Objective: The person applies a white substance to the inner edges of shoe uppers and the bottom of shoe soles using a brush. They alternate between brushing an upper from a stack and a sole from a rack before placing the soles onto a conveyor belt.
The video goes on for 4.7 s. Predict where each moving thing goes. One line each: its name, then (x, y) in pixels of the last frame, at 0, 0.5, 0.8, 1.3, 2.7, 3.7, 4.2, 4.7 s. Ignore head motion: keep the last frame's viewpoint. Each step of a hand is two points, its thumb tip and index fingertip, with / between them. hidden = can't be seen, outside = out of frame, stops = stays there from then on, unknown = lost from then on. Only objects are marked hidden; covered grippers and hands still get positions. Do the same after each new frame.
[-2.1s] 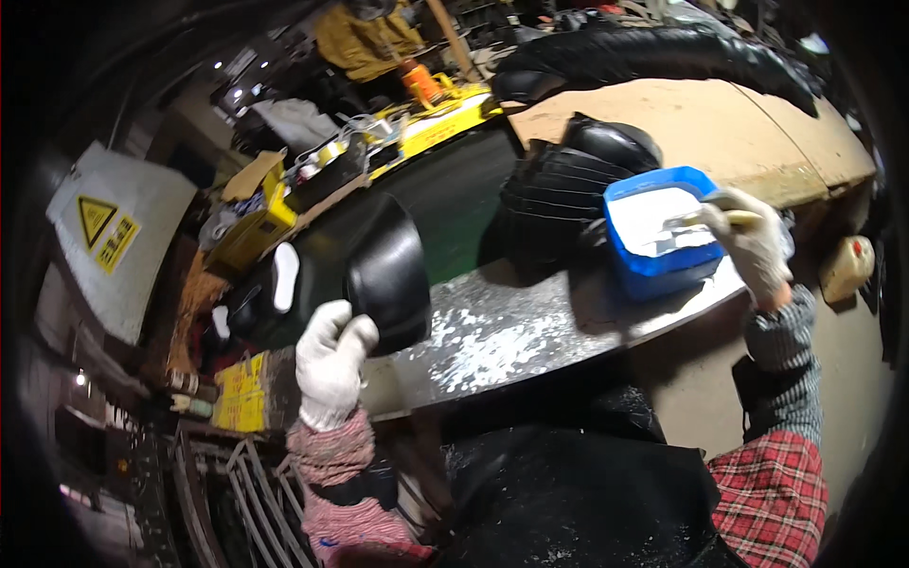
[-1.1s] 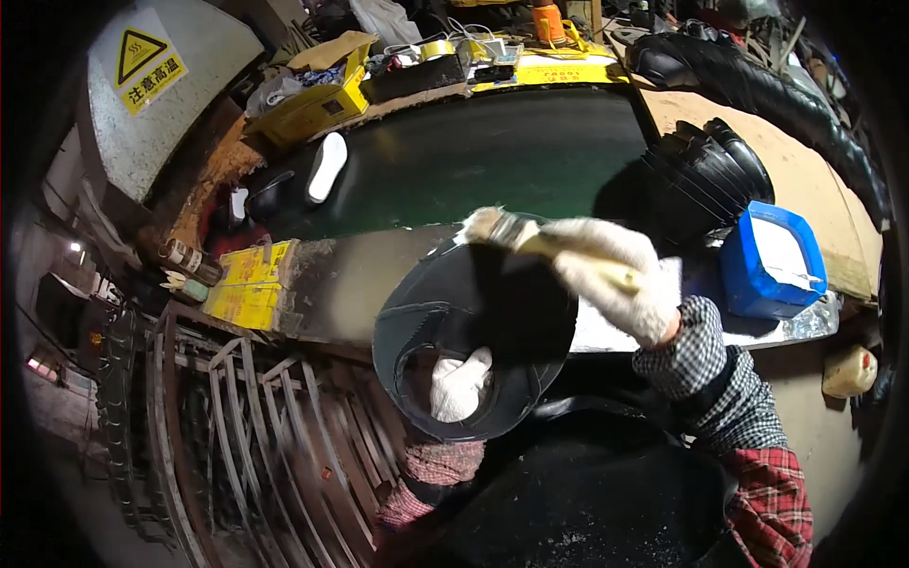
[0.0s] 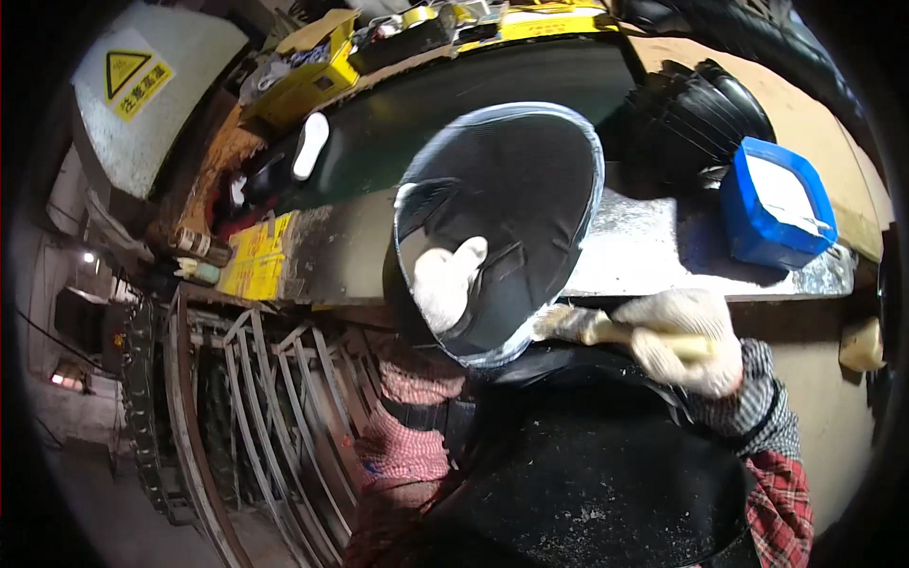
wooden-handled glue brush: (614, 332) (599, 336) (582, 222) (582, 217) (420, 235) (816, 201) (690, 225) (554, 227)
black shoe upper: (497, 231) (450, 276) (428, 281) (286, 162) stops
shoe last with white sole: hidden hidden hidden hidden hidden (476, 269) (490, 299) (522, 315)
left hand: (479, 245)/(473, 273) (458, 296)/(465, 292) (435, 299)/(419, 268) (360, 211)/(371, 193) (437, 425)/(437, 421) (437, 305)/(503, 288) (441, 334)/(514, 329) (460, 340)/(527, 337)
right hand: (647, 313)/(645, 297) (624, 360)/(596, 337) (606, 240)/(596, 212) (610, 236)/(601, 212) (439, 309)/(408, 299) (821, 195)/(816, 195) (736, 244)/(720, 224) (581, 196)/(574, 197)

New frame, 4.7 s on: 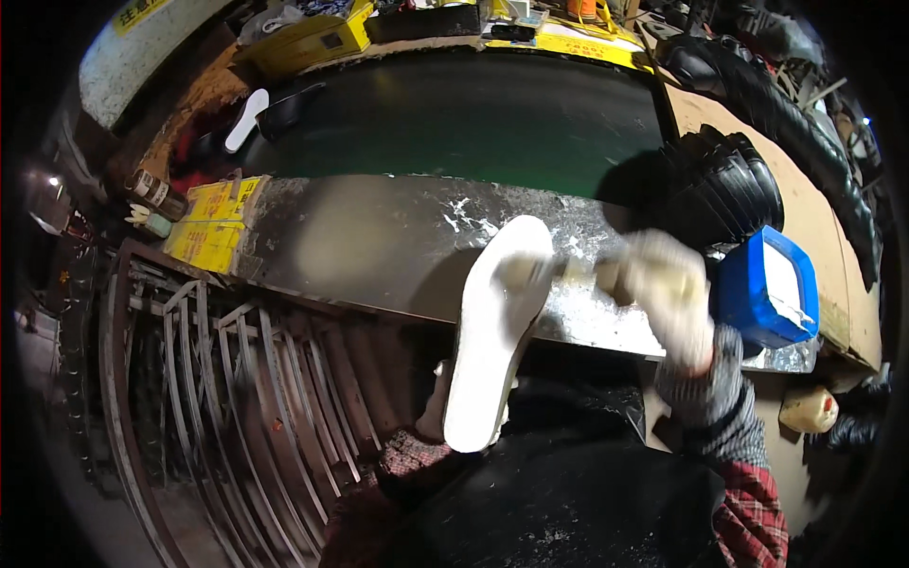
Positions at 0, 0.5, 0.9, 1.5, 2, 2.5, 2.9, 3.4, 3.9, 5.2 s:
wooden-handled glue brush: (589, 273) (566, 414) (585, 428) (586, 343) (678, 309) (814, 335) (811, 306) (800, 343) (555, 202) (667, 258)
shoe last with white sole: (494, 334) (504, 308) (500, 312) (488, 342) (376, 216) (298, 104) stops
black shoe upper: hidden hidden hidden hidden hidden (675, 228) (594, 134) (510, 246) (444, 287) (437, 281)
left hand: (437, 357)/(510, 366) (444, 340)/(500, 331) (452, 345)/(501, 336) (422, 366)/(499, 378) (338, 233)/(380, 246) (646, 181)/(634, 185) (564, 166)/(553, 123) (482, 244)/(493, 201) (450, 312)/(448, 281) (428, 306)/(436, 325)
right hand: (630, 251)/(615, 246) (570, 415)/(564, 390) (615, 443)/(600, 419) (613, 357)/(597, 335) (690, 359)/(699, 324) (826, 372)/(828, 351) (815, 303)/(813, 302) (813, 364)/(814, 350) (575, 233)/(570, 201) (683, 280)/(669, 269)

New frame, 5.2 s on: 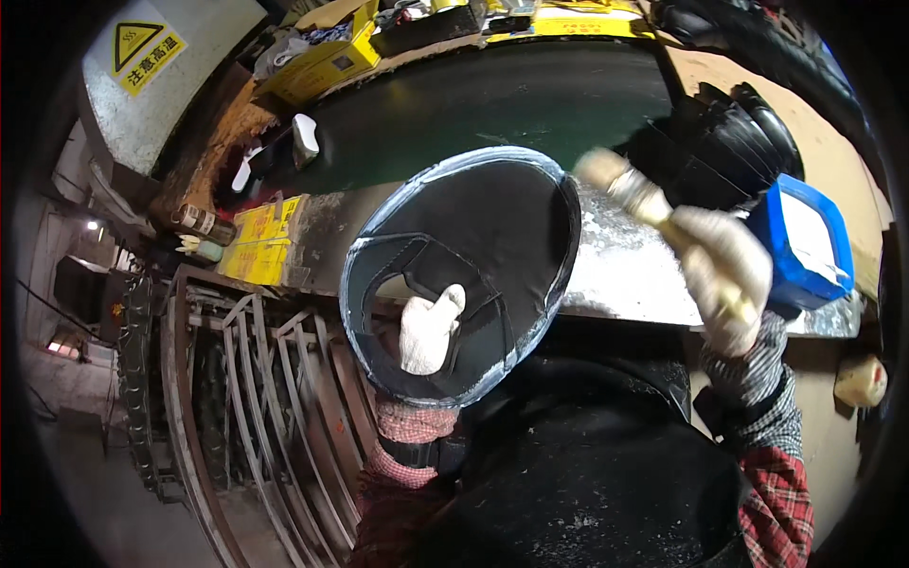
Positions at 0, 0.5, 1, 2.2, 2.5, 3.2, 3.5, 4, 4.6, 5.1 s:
wooden-handled glue brush: (658, 216) (638, 277) (676, 241) (426, 219) (426, 219) (484, 197) (855, 258) (846, 269) (576, 340) (535, 289)
black shoe upper: (462, 273) (416, 214) (307, 135) stops
shoe last with white sole: hidden hidden hidden hidden hidden (349, 387) (465, 297) (499, 318) (510, 316) (512, 313)
left hand: (448, 295)/(458, 312) (376, 253)/(352, 234) (339, 188)/(342, 173) (460, 455)/(457, 464) (453, 444)/(451, 446) (364, 453)/(399, 407) (426, 351)/(483, 302) (448, 345)/(519, 356) (456, 360)/(517, 361) (458, 344)/(515, 335)
right hand: (677, 235)/(664, 227) (661, 307)/(656, 272) (707, 261)/(711, 232) (475, 311)/(450, 282) (458, 318)/(443, 298) (508, 264)/(485, 234) (870, 244)/(863, 223) (875, 271)/(860, 267) (599, 305)/(588, 286) (544, 328)/(543, 315)

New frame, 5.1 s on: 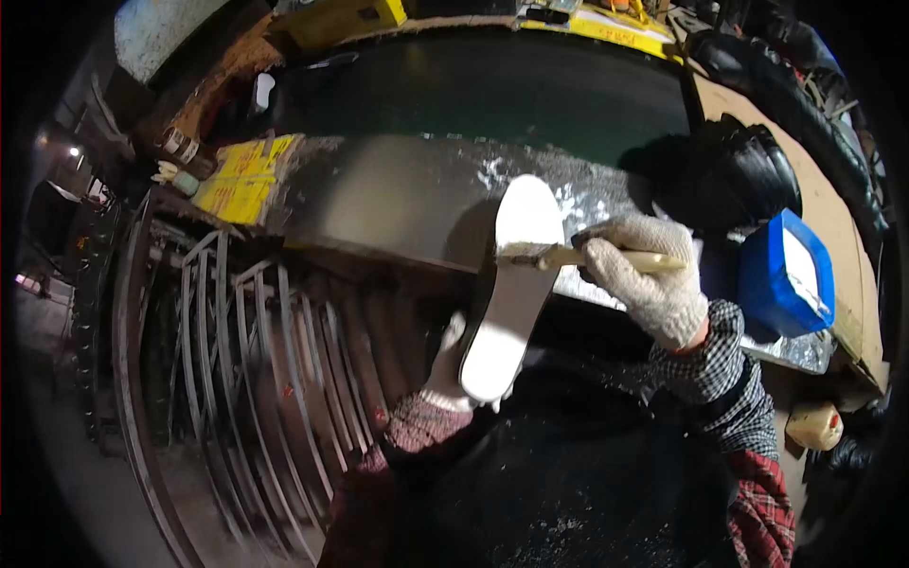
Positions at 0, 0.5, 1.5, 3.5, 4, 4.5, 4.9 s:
wooden-handled glue brush: (571, 257) (593, 359) (574, 263) (828, 293) (823, 339) (749, 218) (633, 229)
shoe last with white sole: (514, 287) (509, 286) (491, 301) (341, 66) stops
black shoe upper: hidden hidden hidden (591, 139) (541, 197) (497, 211) (455, 214)
left hand: (447, 313)/(510, 311) (447, 308)/(503, 306) (425, 314)/(487, 320) (604, 241)/(614, 230) (539, 182)/(540, 153) (491, 248)/(496, 250) (464, 241)/(466, 218)
right hand: (579, 297)/(570, 286) (623, 335)/(603, 335) (584, 283)/(563, 258) (832, 299)/(834, 299) (822, 341)/(828, 338) (755, 246)/(756, 217) (663, 220)/(650, 207)

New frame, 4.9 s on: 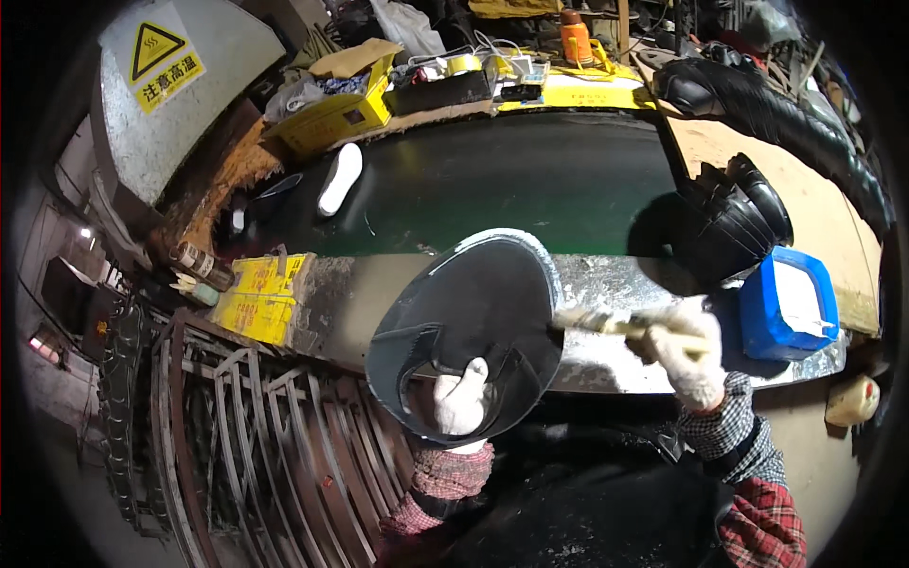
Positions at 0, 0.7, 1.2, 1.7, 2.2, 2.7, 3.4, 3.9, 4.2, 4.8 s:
wooden-handled glue brush: (625, 329) (597, 434) (688, 306) (558, 329) (576, 245) (486, 210) (420, 301) (405, 288) (466, 234) (434, 288)
black shoe upper: (466, 334) (514, 283) (480, 329) (482, 369) (386, 249) (307, 206) stops
metal bar rack: (270, 454) (270, 454) (270, 454) (270, 454) (270, 454) (270, 454) (250, 534) (285, 486) stops
left hand: (477, 360)/(476, 338) (497, 309)/(515, 314) (484, 365)/(492, 371) (498, 402)/(501, 371) (392, 260)/(388, 251) (279, 425)/(269, 415) (318, 562)/outside (327, 514)/(314, 509) (436, 516)/(431, 521) (415, 494)/(425, 483)
right hand: (652, 315)/(639, 303) (627, 454)/(615, 422) (703, 335)/(697, 317) (582, 388)/(569, 355) (587, 252)/(595, 246) (519, 217)/(506, 204) (447, 355)/(428, 335) (427, 333)/(419, 312) (508, 305)/(503, 272) (458, 341)/(450, 311)

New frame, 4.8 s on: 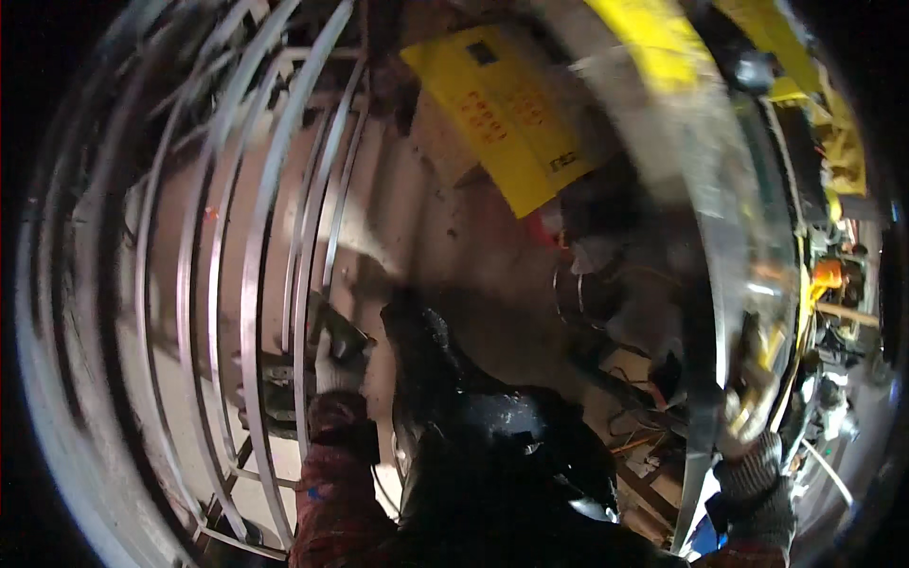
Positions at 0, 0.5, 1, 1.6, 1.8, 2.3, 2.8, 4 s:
wooden-handled glue brush: (767, 355) (768, 434) (734, 514) (728, 507) (736, 449) (713, 520) (676, 548) (742, 511)
shoe last with white sole: (341, 332) (666, 554) (693, 470) (670, 447) (669, 451) (671, 458) (665, 449) (718, 432)
left hand: (324, 336)/(342, 326) outside/(574, 500) (694, 486)/(679, 472) (622, 446)/(629, 482) (612, 436)/(621, 475) (607, 435)/(632, 461) (623, 427)/(632, 430) (696, 430)/(691, 440)
right hand: (719, 388)/(738, 361) (757, 449)/(766, 431) (741, 515)/(734, 510) (732, 511)/(735, 495) (736, 460)/(732, 446) (721, 517)/(719, 504) (690, 547)/(688, 535) (713, 535)/(727, 533)

